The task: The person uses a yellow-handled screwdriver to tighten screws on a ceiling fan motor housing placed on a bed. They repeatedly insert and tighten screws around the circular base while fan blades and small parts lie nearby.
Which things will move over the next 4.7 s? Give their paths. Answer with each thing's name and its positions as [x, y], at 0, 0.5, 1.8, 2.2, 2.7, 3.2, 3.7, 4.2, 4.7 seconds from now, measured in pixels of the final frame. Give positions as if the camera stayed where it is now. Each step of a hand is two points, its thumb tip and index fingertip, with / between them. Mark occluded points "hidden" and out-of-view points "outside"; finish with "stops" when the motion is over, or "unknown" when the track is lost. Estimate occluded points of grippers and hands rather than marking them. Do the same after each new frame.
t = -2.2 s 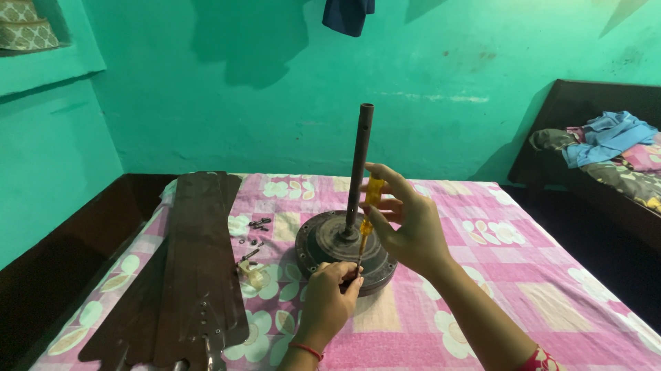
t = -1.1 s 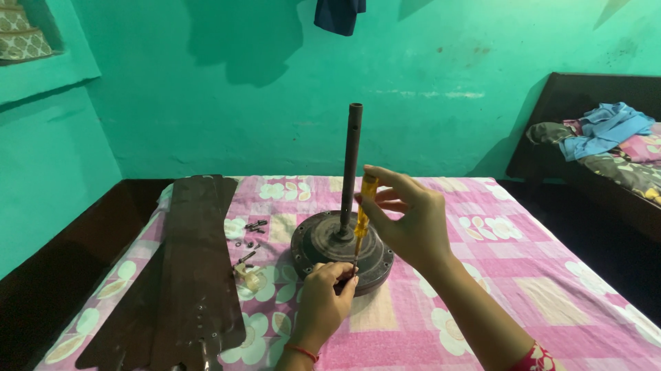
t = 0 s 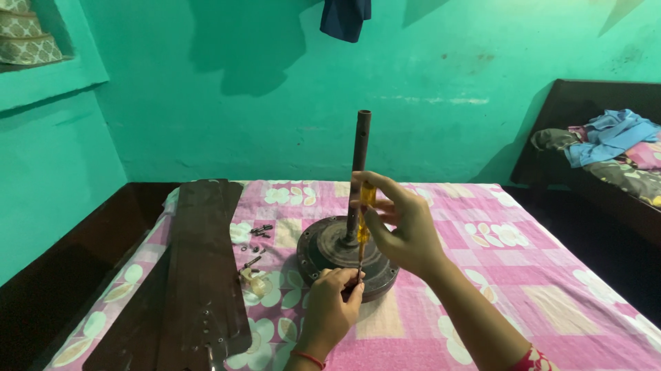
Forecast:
yellow-handled screwdriver: [364, 229] [371, 229] [363, 236] [368, 230] [367, 234] [372, 239] [377, 246] stops
small dark screw: [359, 282] [359, 284] [361, 286] [360, 287] [361, 290] [366, 295] [375, 306] [377, 301] [377, 300]
left hand: [362, 285]/[360, 275] [362, 286]/[362, 278] [338, 278]/[347, 269] [340, 279]/[349, 270] [335, 274]/[337, 249] [354, 282]/[338, 251] [351, 271]/[349, 261] [357, 284]/[338, 245] [358, 282]/[337, 245]
right hand: [359, 208]/[355, 174] [361, 205]/[370, 176] [350, 223]/[361, 184] [367, 213]/[368, 174] [363, 217]/[361, 172] [358, 217]/[366, 175] [371, 208]/[371, 174] [366, 214]/[369, 177] [366, 201]/[368, 173]

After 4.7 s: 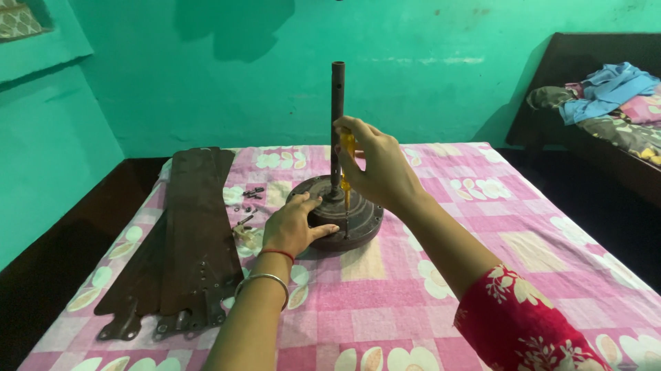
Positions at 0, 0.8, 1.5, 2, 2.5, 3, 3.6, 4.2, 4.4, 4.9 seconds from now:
yellow-handled screwdriver: [346, 185] [354, 180] [353, 185] [365, 186] [361, 184] [357, 179] [360, 180] [360, 180] [360, 181] [349, 169]
left hand: [336, 231]/[318, 199] [339, 230]/[317, 201] [339, 230]/[317, 201] [340, 228]/[318, 201] [340, 230]/[318, 202] [339, 229]/[317, 200] [339, 229]/[317, 201] [339, 229]/[318, 201] [352, 218]/[343, 181] [361, 166]/[351, 113]
right hand: [333, 147]/[334, 119] [341, 158]/[340, 113] [345, 158]/[339, 125] [351, 164]/[356, 126] [348, 152]/[357, 116] [349, 151]/[347, 112] [346, 153]/[353, 121] [350, 155]/[353, 124] [340, 159]/[354, 127] [366, 224]/[360, 202]

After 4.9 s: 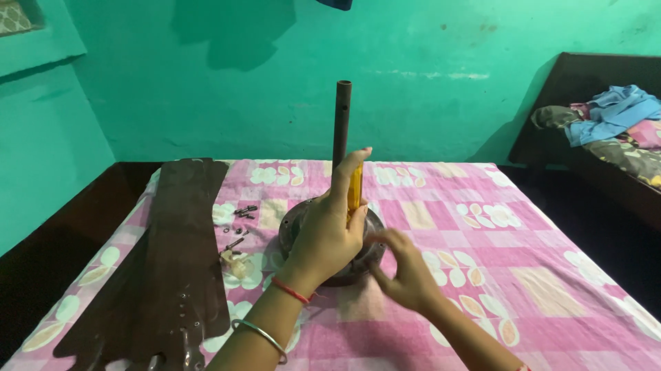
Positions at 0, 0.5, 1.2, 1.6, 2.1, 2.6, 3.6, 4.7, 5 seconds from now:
yellow-handled screwdriver: [354, 209] [367, 200] [368, 199] [363, 192] [363, 196] [369, 196] [333, 213] [336, 195] [335, 202]
small dark screw: [353, 276] [354, 272] [354, 272] [351, 271] [352, 270] [351, 271] [396, 293] hidden hidden
left hand: [367, 205]/[359, 146] [384, 191]/[381, 143] [390, 190]/[387, 146] [379, 182]/[377, 143] [373, 183]/[370, 141] [381, 181]/[390, 146] [339, 199]/[318, 163] [348, 195]/[336, 170] [348, 195]/[337, 171]
right hand: [369, 263]/[364, 239] [360, 286]/[358, 267] [362, 287]/[358, 268] [361, 286]/[357, 268] [361, 286]/[357, 267] [361, 285]/[357, 268] [403, 289]/[396, 288] [344, 289]/[389, 227] [344, 289]/[389, 227]

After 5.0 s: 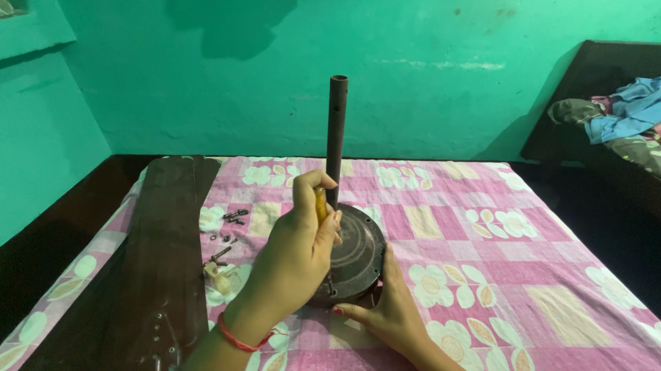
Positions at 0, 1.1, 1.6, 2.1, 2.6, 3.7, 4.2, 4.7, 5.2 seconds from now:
yellow-handled screwdriver: [323, 222] [349, 215] [322, 229] [310, 253] [373, 210] [328, 247] [302, 240] [307, 247] [321, 243]
ceiling fan motor housing with downrod: [329, 246] [325, 243] [326, 251] [329, 252] [320, 257] stops
small dark screw: hidden hidden hidden hidden [388, 310] hidden [338, 288] hidden hidden
left hand: [339, 214]/[327, 184] [353, 223]/[349, 192] [336, 235]/[325, 201] [323, 237]/[314, 205] [377, 221]/[376, 188] [340, 248]/[332, 194] [322, 232]/[303, 173] [329, 241]/[303, 181] [344, 236]/[321, 173]
right hand: [336, 311]/[389, 239] [337, 310]/[389, 244] [336, 312]/[392, 245] [337, 313]/[394, 238] [399, 288]/[410, 283] [346, 283]/[341, 276] [348, 292]/[339, 279] [344, 299]/[340, 264] [340, 298]/[339, 281]

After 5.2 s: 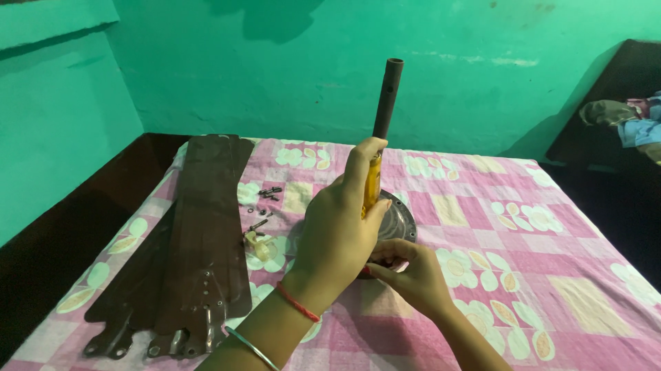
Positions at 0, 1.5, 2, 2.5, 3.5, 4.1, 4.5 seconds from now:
yellow-handled screwdriver: [369, 205] hidden [396, 164] [390, 166] [378, 169] stops
left hand: [388, 202]/[375, 141] [392, 169]/[396, 124] [407, 167]/[405, 128] [398, 167]/[389, 140] [397, 157]/[381, 129] [393, 154]/[384, 129] [393, 165]/[386, 134]

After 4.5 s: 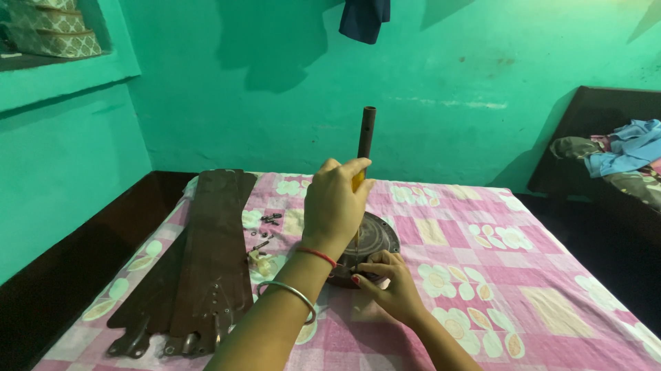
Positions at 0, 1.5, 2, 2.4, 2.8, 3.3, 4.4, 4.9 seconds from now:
yellow-handled screwdriver: [357, 189] [359, 191] [347, 189] [327, 264] [338, 304] stops
left hand: [371, 183]/[365, 160] [372, 185]/[368, 148] [362, 182]/[350, 146] [310, 242]/[292, 233] [307, 257]/[300, 251] [312, 241]/[315, 246] [301, 236]/[303, 251] [313, 255]/[308, 269]
right hand: [357, 279]/[357, 267] [358, 281]/[358, 264] [370, 272]/[368, 259] [400, 257]/[403, 250] [386, 260]/[392, 252] [391, 257]/[397, 246] [387, 260]/[388, 251] [383, 262]/[389, 250]

